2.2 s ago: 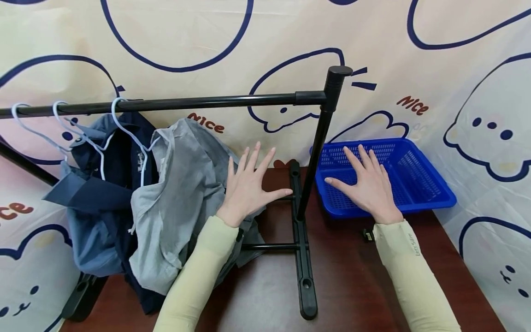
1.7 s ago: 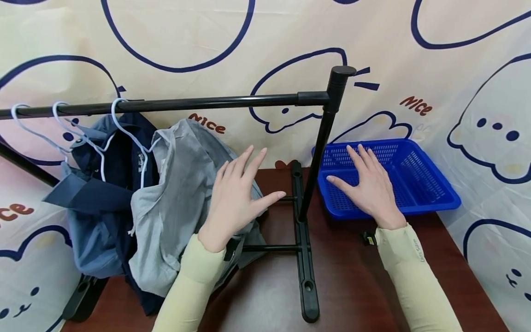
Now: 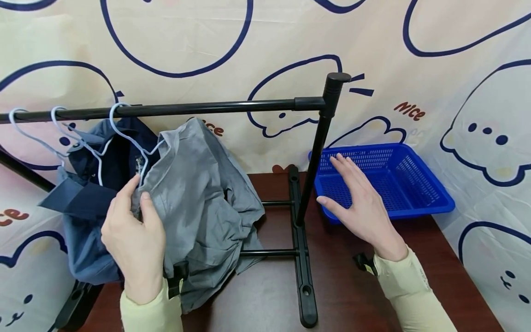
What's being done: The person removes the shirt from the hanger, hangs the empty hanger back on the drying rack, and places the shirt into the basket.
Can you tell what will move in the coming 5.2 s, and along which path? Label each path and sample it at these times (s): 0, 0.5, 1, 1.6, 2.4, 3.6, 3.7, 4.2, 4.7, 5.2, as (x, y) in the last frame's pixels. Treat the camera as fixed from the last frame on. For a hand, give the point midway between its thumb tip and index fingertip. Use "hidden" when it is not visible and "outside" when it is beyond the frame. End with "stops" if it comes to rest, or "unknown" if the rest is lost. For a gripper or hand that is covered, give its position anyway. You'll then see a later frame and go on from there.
gray T-shirt: (199, 207) (203, 196) (214, 200) (229, 208) (269, 229) (310, 187) (310, 187) (305, 233) (301, 243) (296, 245)
light blue wire hanger: (145, 155) (153, 145) (170, 160) (196, 174) (247, 204) (375, 105) (380, 101) (345, 170) (330, 179) (324, 176)
left hand: (135, 184) (135, 176) (137, 189) (147, 203) (183, 213) (247, 189) (250, 189) (249, 232) (230, 236) (226, 207)

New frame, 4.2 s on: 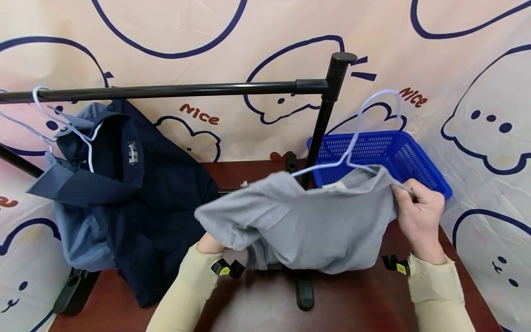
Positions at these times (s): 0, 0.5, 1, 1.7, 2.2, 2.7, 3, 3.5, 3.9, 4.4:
gray T-shirt: (303, 221) (300, 231) (294, 233) (295, 240) (295, 240) (295, 241) (295, 242) (295, 243) (296, 245) (298, 248)
light blue wire hanger: (346, 159) (330, 169) (324, 165) (305, 180) (296, 179) (298, 181) (298, 182) (299, 183) (311, 190) (318, 196)
left hand: (246, 220) (228, 224) (224, 196) (254, 200) (248, 199) (249, 202) (250, 202) (251, 203) (260, 208) (269, 212)
right hand: (395, 193) (381, 201) (378, 202) (362, 206) (349, 199) (347, 199) (347, 200) (345, 200) (336, 197) (319, 201)

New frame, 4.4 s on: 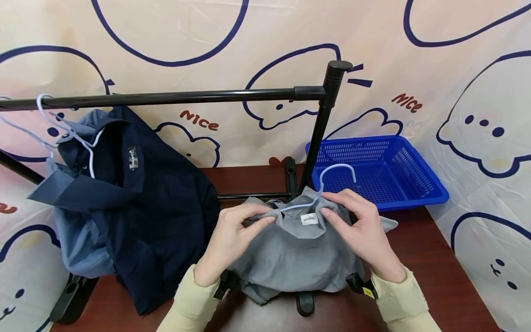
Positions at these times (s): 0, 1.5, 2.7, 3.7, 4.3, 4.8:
gray T-shirt: (297, 251) (299, 247) (303, 246) (305, 244) (308, 242) (312, 240)
light blue wire hanger: (317, 199) (342, 195) (349, 195) (356, 189) (364, 184) (367, 180)
left hand: (268, 216) (256, 212) (252, 219) (255, 218) (251, 224) (254, 229)
right hand: (317, 205) (346, 199) (352, 201) (360, 192) (367, 189) (377, 185)

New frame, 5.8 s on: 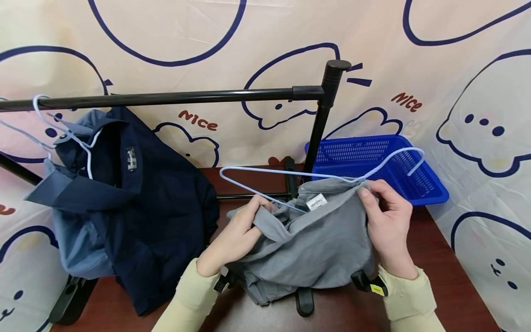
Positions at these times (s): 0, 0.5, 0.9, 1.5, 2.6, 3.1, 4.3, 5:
gray T-shirt: (305, 244) (299, 251) (298, 252) (298, 253) (297, 259) (295, 256) (293, 252) (290, 251)
light blue wire hanger: (353, 181) (319, 187) (317, 189) (306, 200) (290, 206) (278, 205) (245, 196) (200, 185)
left hand: (265, 215) (273, 234) (265, 221) (278, 201) (286, 208) (274, 204) (240, 192) (189, 181)
right hand: (355, 187) (325, 192) (323, 194) (310, 203) (299, 212) (308, 211) (326, 203) (326, 203)

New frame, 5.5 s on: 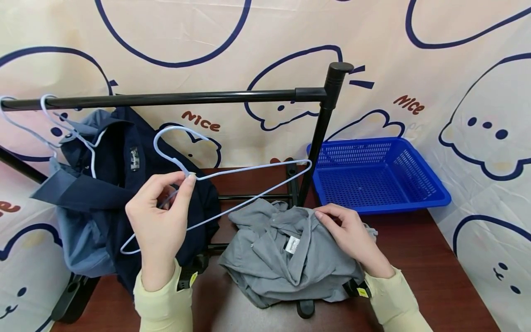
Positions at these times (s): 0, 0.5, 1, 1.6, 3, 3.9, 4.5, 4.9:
light blue wire hanger: (194, 181) (178, 178) (173, 175) (171, 170) (146, 143) (150, 149) stops
left hand: (183, 177) (168, 174) (162, 171) (161, 166) (129, 135) (133, 142) (137, 143) (140, 136)
right hand: (310, 214) (300, 220) (311, 193) (298, 162) (245, 91) stops

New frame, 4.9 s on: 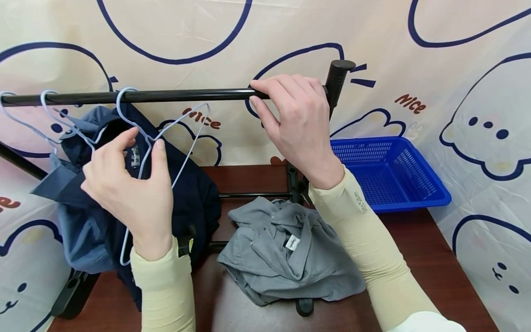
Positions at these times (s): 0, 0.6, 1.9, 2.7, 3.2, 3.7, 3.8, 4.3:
left hand: (141, 133) (204, 151) (264, 216) (277, 246) (279, 243) (279, 237) (279, 236) (284, 230)
right hand: (246, 89) (246, 89) (282, 222) (303, 253) (295, 249) (291, 244) (292, 241) (304, 233)

